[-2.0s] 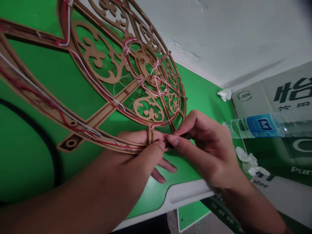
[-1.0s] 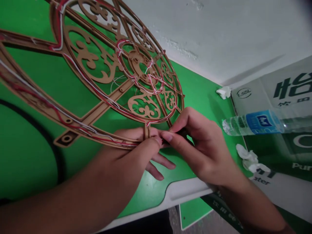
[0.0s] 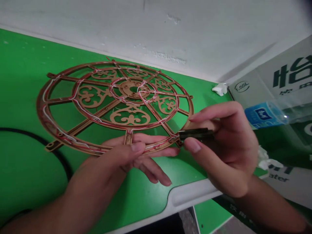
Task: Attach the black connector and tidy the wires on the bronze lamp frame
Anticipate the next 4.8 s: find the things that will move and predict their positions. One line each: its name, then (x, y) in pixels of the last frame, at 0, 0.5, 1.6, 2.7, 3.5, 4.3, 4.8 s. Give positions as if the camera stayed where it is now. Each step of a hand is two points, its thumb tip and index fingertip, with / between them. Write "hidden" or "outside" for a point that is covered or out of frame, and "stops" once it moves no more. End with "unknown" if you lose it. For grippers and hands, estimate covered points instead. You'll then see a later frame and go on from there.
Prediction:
round bronze lamp frame with wires: (131, 90) (129, 90) (125, 90) (127, 91) (124, 91) stops
small black connector: (196, 135) (178, 141) (171, 140) (170, 148) (170, 146) (170, 141) (169, 143)
left hand: (151, 136)/(171, 140) (154, 139)/(167, 164) (160, 141)/(167, 144) (158, 145)/(167, 149) (157, 143)/(167, 153) (157, 141)/(166, 149) (160, 144)/(167, 152)
right hand: (186, 140)/(193, 125) (168, 153)/(172, 147) (166, 147)/(163, 144) (160, 155)/(157, 152) (160, 153)/(156, 149) (162, 148)/(161, 147) (159, 151)/(156, 148)

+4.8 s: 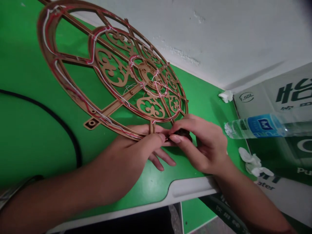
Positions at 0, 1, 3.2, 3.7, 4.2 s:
round bronze lamp frame with wires: (146, 75) (143, 67) (137, 25) (134, 25) (141, 36)
small black connector: (181, 134) (205, 134) hidden (202, 140) (204, 139)
left hand: (172, 134)/(177, 143) (166, 126)/(172, 129) (159, 123)/(170, 124) (165, 122)/(173, 124) (169, 119)/(168, 118)
right hand: (170, 140)/(169, 137) (205, 136)/(194, 143) (177, 135)/(171, 128) (177, 134)/(173, 132) (179, 133)/(171, 132)

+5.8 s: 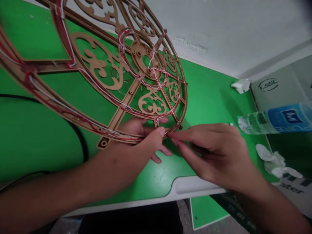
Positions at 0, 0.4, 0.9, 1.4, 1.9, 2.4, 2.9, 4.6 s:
round bronze lamp frame with wires: (143, 61) (151, 56) (140, 60) (139, 63) (141, 66) (141, 68) (141, 66) (161, 74)
small black connector: (201, 150) (199, 150) (207, 141) (206, 147) (203, 150) (205, 149) (203, 150) hidden
left hand: (171, 128)/(169, 130) (176, 134)/(168, 145) (171, 127)/(167, 120) (173, 128)/(169, 123) (172, 128)/(168, 123) (171, 126)/(170, 127) (171, 127)/(169, 122) (174, 138)/(176, 132)
right hand: (178, 144)/(173, 150) (174, 145)/(172, 154) (180, 137)/(176, 142) (181, 140)/(172, 143) (181, 142)/(171, 144) (180, 143)/(170, 142) (181, 143)/(168, 143) (181, 149)/(179, 148)

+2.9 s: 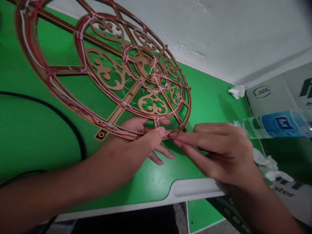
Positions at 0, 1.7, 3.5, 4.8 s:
round bronze lamp frame with wires: (145, 68) (163, 76) hidden hidden
left hand: (172, 128)/(169, 123) (174, 140)/(175, 134) unknown
right hand: (181, 144)/(169, 144) (181, 150)/(178, 150) (183, 152)/(182, 155) (180, 151)/(179, 147)

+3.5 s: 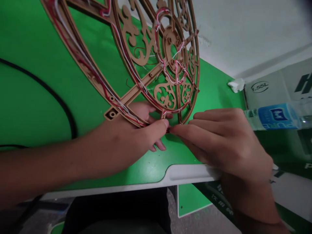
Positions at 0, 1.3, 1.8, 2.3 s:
right hand: (181, 135)/(179, 140) (178, 136)/(177, 132) (176, 132)/(178, 137) (179, 134)/(175, 133)

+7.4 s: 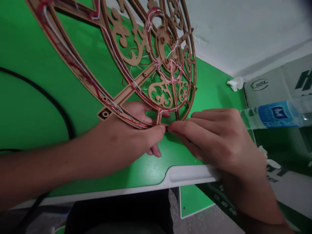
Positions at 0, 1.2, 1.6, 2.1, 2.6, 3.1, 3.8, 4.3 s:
right hand: (175, 133)/(173, 130) (178, 130)/(176, 129) (179, 128)/(177, 127) (177, 131)/(174, 132) (173, 131)/(173, 129) (175, 130)/(174, 129) (177, 129)/(177, 131) (179, 128)/(177, 129)

